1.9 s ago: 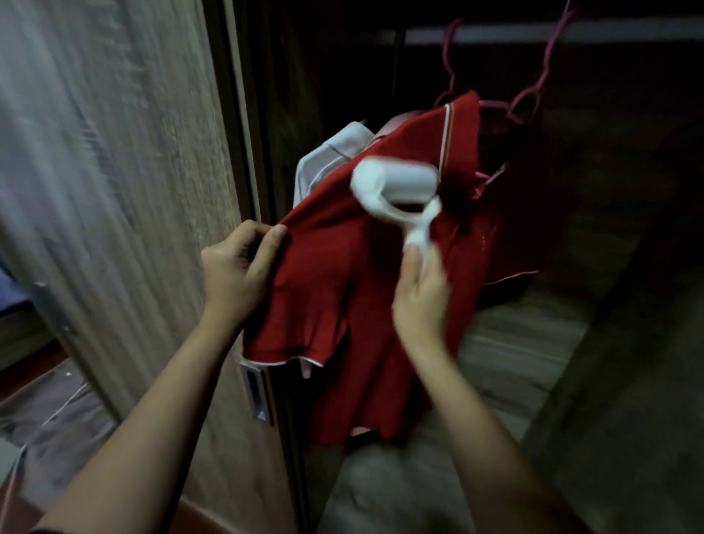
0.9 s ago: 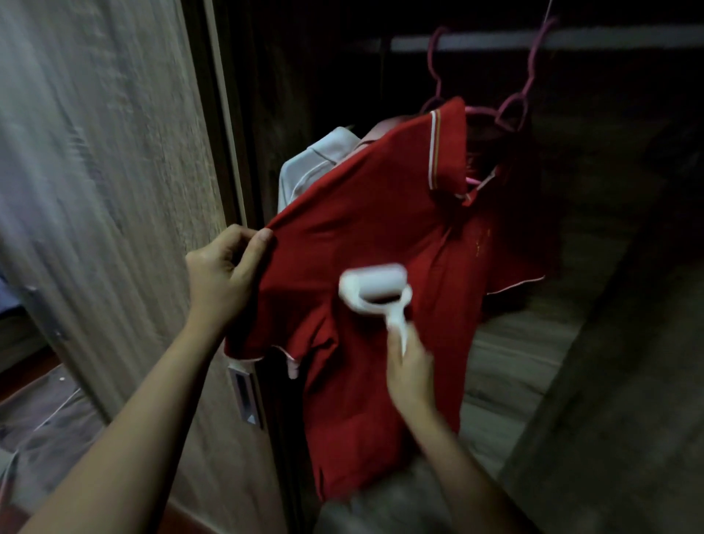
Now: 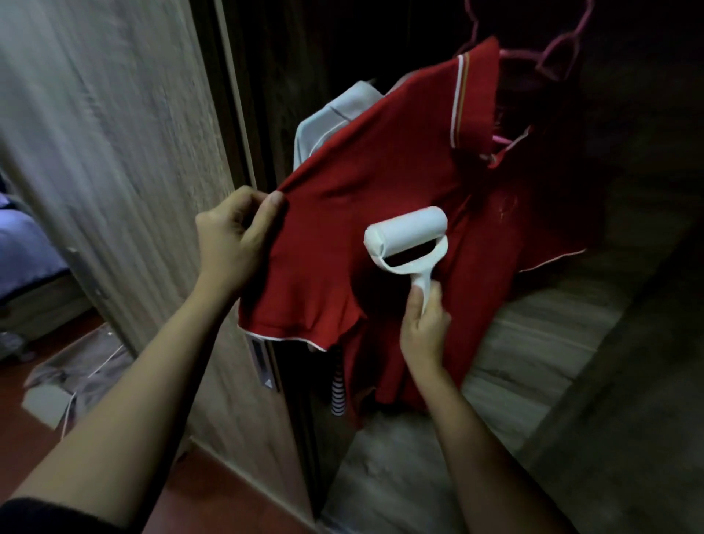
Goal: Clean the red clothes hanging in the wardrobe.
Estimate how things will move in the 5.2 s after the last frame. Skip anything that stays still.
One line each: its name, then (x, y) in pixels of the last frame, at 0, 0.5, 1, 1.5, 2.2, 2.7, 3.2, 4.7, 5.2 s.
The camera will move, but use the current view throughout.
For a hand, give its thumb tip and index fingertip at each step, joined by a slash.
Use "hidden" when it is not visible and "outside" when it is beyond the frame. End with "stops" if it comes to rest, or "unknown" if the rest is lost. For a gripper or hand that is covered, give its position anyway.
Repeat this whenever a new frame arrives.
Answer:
white lint roller: (410, 246) (402, 284) (387, 302) (469, 219) (455, 283) (483, 219) (474, 267) (378, 352) (417, 177)
red polo shirt with white trim: (412, 204) (420, 216) (407, 227) (401, 230) (392, 239) (396, 230) (402, 226) (408, 220) (400, 236)
right hand: (413, 290)/(409, 294) (416, 307)/(409, 316) (405, 328)/(401, 335) (481, 252)/(463, 265) (456, 300)/(443, 325) (489, 244)/(481, 252) (487, 276)/(490, 286) (389, 347)/(391, 369) (440, 222)/(431, 236)

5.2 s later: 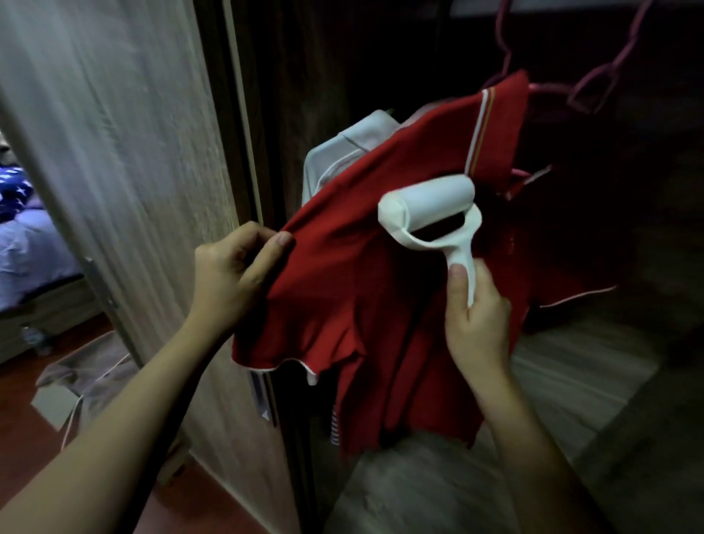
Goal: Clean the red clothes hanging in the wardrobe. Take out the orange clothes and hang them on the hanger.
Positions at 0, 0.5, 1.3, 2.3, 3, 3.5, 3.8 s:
white lint roller: (433, 218) (331, 344) outside hidden hidden hidden hidden
red polo shirt with white trim: (412, 275) (408, 292) (511, 341) stops
left hand: (284, 233)/(283, 245) (285, 239)/(286, 251) outside unknown
right hand: (455, 269)/(445, 281) (354, 387)/(354, 411) unknown

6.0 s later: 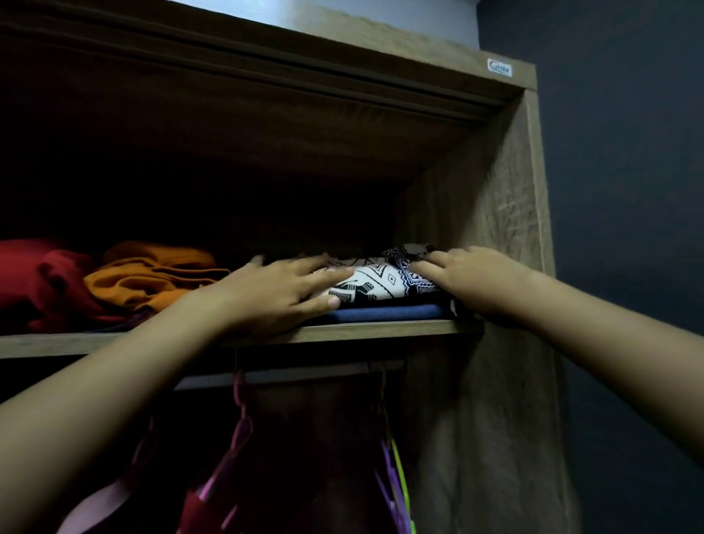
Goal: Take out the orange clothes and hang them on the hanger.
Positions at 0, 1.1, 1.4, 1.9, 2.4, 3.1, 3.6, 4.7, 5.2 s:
orange T-shirt: (154, 277) (198, 217) (206, 196) (160, 259) (102, 282) (96, 269) (101, 276) outside outside
red polo shirt with yellow and purple trim: (44, 286) (44, 286) (44, 286) (44, 286) (44, 286) (44, 286) outside outside outside
black and white patterned garment: (376, 280) (391, 285) stops
left hand: (333, 294)/(352, 266) (194, 197)/(188, 161) (201, 193)/(203, 144) (143, 296)/(185, 223) (100, 341)/(94, 236) (95, 334)/(64, 252) (33, 349)/(46, 236) outside/(126, 414) unknown
right hand: (450, 297)/(409, 258) (294, 353)/(299, 276) (293, 354)/(297, 274) (184, 309)/(222, 179) (152, 313)/(136, 281) (87, 296)/(132, 259) (171, 272)/(124, 256) outside unknown

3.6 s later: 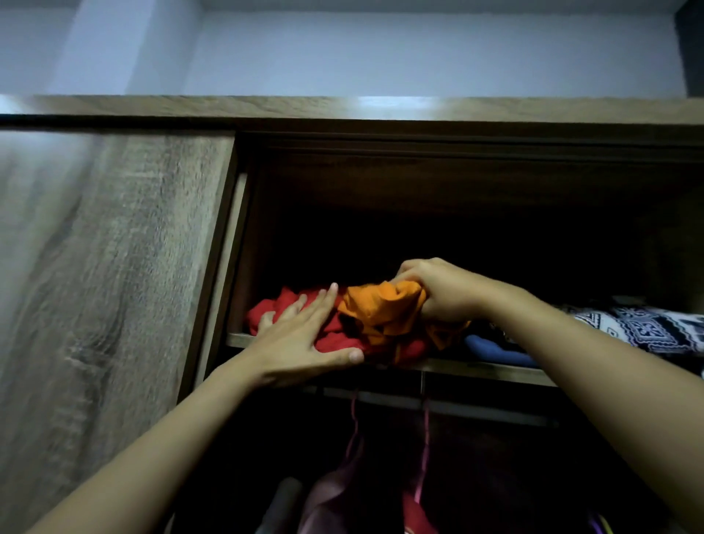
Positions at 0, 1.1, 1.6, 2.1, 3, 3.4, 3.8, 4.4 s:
orange T-shirt: (387, 310) outside outside hidden hidden hidden hidden hidden
red polo shirt with yellow and purple trim: (303, 317) (345, 358) stops
left hand: (361, 357)/(339, 279) outside/(500, 416) unknown
right hand: (414, 309)/(381, 295) outside/(530, 526) unknown

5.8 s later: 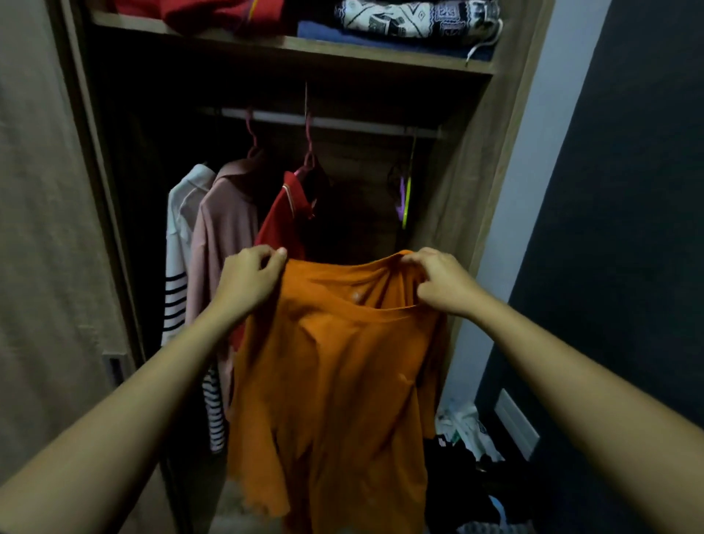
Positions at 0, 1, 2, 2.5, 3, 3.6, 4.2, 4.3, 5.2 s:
red polo shirt with white trim: (284, 226) (284, 226) (284, 226) (284, 226) (284, 226) (284, 226) (284, 226) (284, 226) (268, 300)
orange T-shirt: (341, 396) (388, 297) (374, 334) (280, 406) (390, 446) (368, 493) (277, 475) (267, 469) (309, 300)
purple plastic hanger: (400, 201) (406, 198) (282, 241) (317, 272) (350, 207) (385, 280) (326, 259) (322, 262) (361, 211)
left hand: (287, 247)/(281, 264) (407, 172)/(407, 185) (223, 271)/(220, 281) (248, 278)/(254, 287) (315, 352)/(312, 346) (293, 301)/(294, 291) (228, 262)/(227, 277) (224, 264)/(222, 277) (290, 203)/(276, 200)
right hand: (419, 281)/(397, 255) (437, 251)/(438, 211) (428, 250)/(425, 222) (344, 245)/(339, 216) (401, 183)/(398, 177) (423, 280)/(412, 278) (435, 271)/(424, 293) (425, 267)/(415, 266) (333, 222)/(357, 213)

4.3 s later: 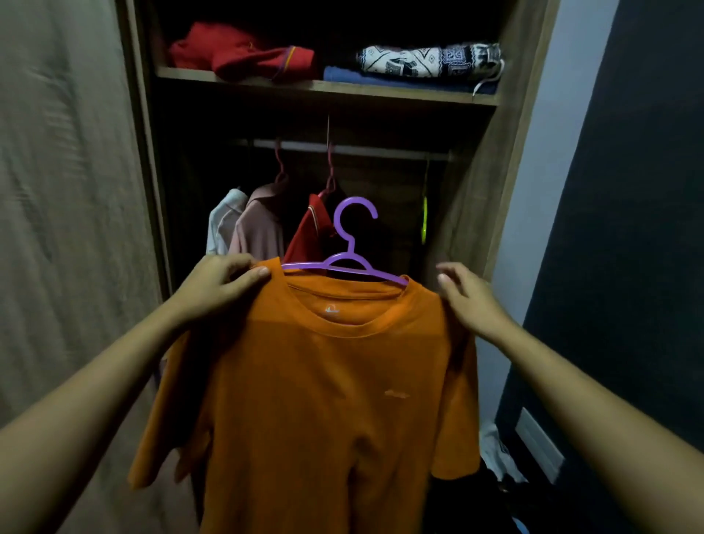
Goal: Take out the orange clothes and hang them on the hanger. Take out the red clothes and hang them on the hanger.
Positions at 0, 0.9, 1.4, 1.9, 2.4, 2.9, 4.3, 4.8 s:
red polo shirt with white trim: (310, 237) (297, 294) (297, 287) (293, 274) (325, 221) stops
orange T-shirt: (324, 407) (347, 309) (327, 246) (310, 235) (361, 231) stops
purple plastic hanger: (349, 270) (381, 228) (366, 191) (371, 173) (374, 162) stops
red polo shirt with yellow and purple trim: (240, 55) (240, 55) (240, 55) (240, 55) (240, 55) (232, 48) (293, 204) (353, 351)
left hand: (268, 270)/(263, 282) (319, 219)/(306, 217) (312, 211)/(315, 191) (308, 208)/(312, 188) (308, 127)/(306, 133) (308, 72)/(292, 59) (280, 125)/(272, 151) (310, 241)/(310, 240)
right hand: (441, 275)/(432, 275) (356, 236)/(378, 228) (350, 210)/(362, 188) (350, 187)/(352, 186) (335, 174)/(340, 159) (332, 87)/(363, 48) (333, 153)/(343, 166) (388, 257)/(397, 263)

